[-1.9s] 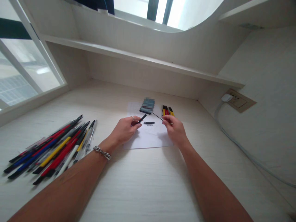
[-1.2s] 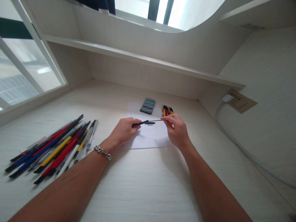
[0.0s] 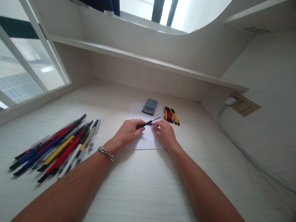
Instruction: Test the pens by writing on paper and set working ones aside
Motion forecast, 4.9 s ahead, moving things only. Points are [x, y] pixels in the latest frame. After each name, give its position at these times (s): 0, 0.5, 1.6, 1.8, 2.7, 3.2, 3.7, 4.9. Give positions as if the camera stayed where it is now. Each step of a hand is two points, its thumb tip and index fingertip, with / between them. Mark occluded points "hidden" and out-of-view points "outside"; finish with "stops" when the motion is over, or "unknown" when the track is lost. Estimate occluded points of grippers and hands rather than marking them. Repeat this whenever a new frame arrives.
thin ink refill: [156, 119] [156, 120] [159, 123] [159, 123] [156, 125] [154, 118] [155, 122] [155, 128]
black pen tip section: [150, 125] [150, 125] [150, 125] [150, 125] [150, 125] [151, 124] [169, 124] [163, 128]
right hand: [155, 127]/[152, 126] [162, 127]/[160, 127] [168, 121]/[165, 121] [169, 121]/[166, 121] [159, 127]/[159, 119] [153, 125]/[152, 122] [170, 126]/[168, 123] [165, 129]/[162, 127]

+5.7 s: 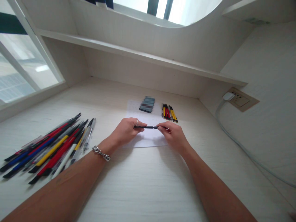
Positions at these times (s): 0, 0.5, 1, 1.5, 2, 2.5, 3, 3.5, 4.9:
black pen: [148, 128] [149, 127] [149, 127] [150, 128] [150, 129] [149, 131] [186, 121] [189, 123] [152, 126]
left hand: [143, 129]/[148, 126] [144, 129]/[147, 127] [144, 129]/[147, 127] [145, 130]/[146, 128] [144, 130]/[146, 128] [150, 134]/[151, 125] [141, 125]/[141, 122] [135, 127]/[140, 124] [133, 135]/[139, 126]
right hand: [159, 127]/[156, 128] [159, 129]/[158, 127] [159, 129]/[158, 126] [158, 128]/[157, 127] [158, 131]/[156, 130] [151, 134]/[149, 131] [194, 108]/[179, 117] [204, 108]/[187, 117] [140, 129]/[140, 131]

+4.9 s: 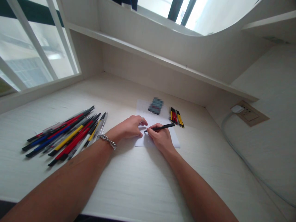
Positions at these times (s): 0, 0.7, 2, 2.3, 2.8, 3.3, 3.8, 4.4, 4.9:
black pen: [160, 128] [170, 127] [158, 124] [171, 120] [185, 120] stops
blue pen: [113, 146] [113, 146] [113, 146] [113, 146] [113, 146] [113, 146] [113, 146] [113, 146] [101, 153]
left hand: [141, 134]/[147, 125] [144, 134]/[148, 125] [150, 122]/[150, 120] [151, 124]/[152, 119] [150, 127]/[150, 126] [150, 128]/[151, 127] [150, 128]/[151, 127] [147, 116]/[147, 117] [98, 149]/[95, 148]
right hand: [149, 129]/[149, 130] [160, 122]/[158, 124] [169, 128]/[167, 128] [178, 126]/[176, 125] [187, 125]/[187, 125] [184, 128]/[185, 125] [185, 128]/[186, 124] [158, 135]/[157, 135] [159, 134]/[157, 134]

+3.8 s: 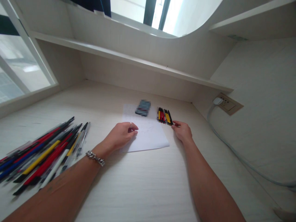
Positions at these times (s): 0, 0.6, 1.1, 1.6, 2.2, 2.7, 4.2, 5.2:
blue pen: hidden [93, 152] [82, 162] [84, 160] [144, 128] stops
left hand: [137, 131]/[138, 131] [130, 120]/[131, 121] [77, 164]/[75, 164] [80, 164]/[75, 168] [141, 128]/[139, 129] [139, 128]/[139, 126] [141, 129]/[142, 129] [140, 129]/[141, 130]
right hand: [173, 126]/[174, 121] [147, 137]/[145, 137] [147, 136]/[145, 136] [147, 137]/[145, 136] [163, 125]/[159, 123] [158, 127]/[154, 125] [149, 127]/[148, 129] [149, 126]/[149, 130]

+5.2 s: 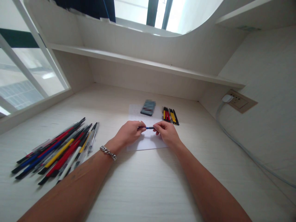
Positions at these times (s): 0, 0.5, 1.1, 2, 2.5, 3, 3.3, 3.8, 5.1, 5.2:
blue pen: [148, 128] [148, 128] [148, 127] [140, 126] [142, 126] [140, 126] [140, 125] [141, 126] [140, 124] [143, 126]
ink refill with spring: hidden hidden hidden [147, 125] [147, 127] [146, 126] [146, 125] [147, 126] [150, 131] [150, 131]
left hand: [145, 129]/[146, 130] [144, 129]/[147, 127] [141, 130]/[149, 126] [137, 128]/[143, 125] [139, 129]/[146, 127] [137, 128]/[143, 126] [137, 127]/[143, 125] [138, 127]/[144, 126] [141, 126]/[144, 126] [143, 127]/[146, 127]

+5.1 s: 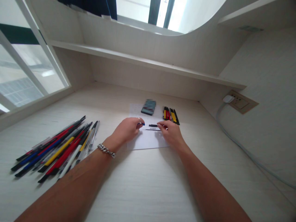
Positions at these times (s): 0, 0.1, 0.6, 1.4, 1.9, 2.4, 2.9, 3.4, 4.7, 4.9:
blue pen: [141, 123] [144, 125] [148, 130] [141, 125] [141, 125] [145, 126] [146, 126] [150, 134] [148, 122] [148, 122]
left hand: [142, 125]/[144, 125] [144, 126]/[146, 126] [147, 129]/[150, 131] [143, 126]/[146, 126] [143, 127]/[146, 126] [144, 128]/[149, 126] [146, 128]/[149, 126] [148, 135]/[149, 134] [148, 127]/[149, 127] [146, 127]/[148, 127]
right hand: [159, 125]/[156, 125] [155, 124]/[152, 125] [150, 127]/[148, 130] [156, 128]/[156, 126] [153, 132]/[149, 127] [155, 124]/[153, 123] [154, 127]/[153, 125] [158, 134]/[156, 135] [156, 130]/[153, 130] [155, 131]/[152, 131]

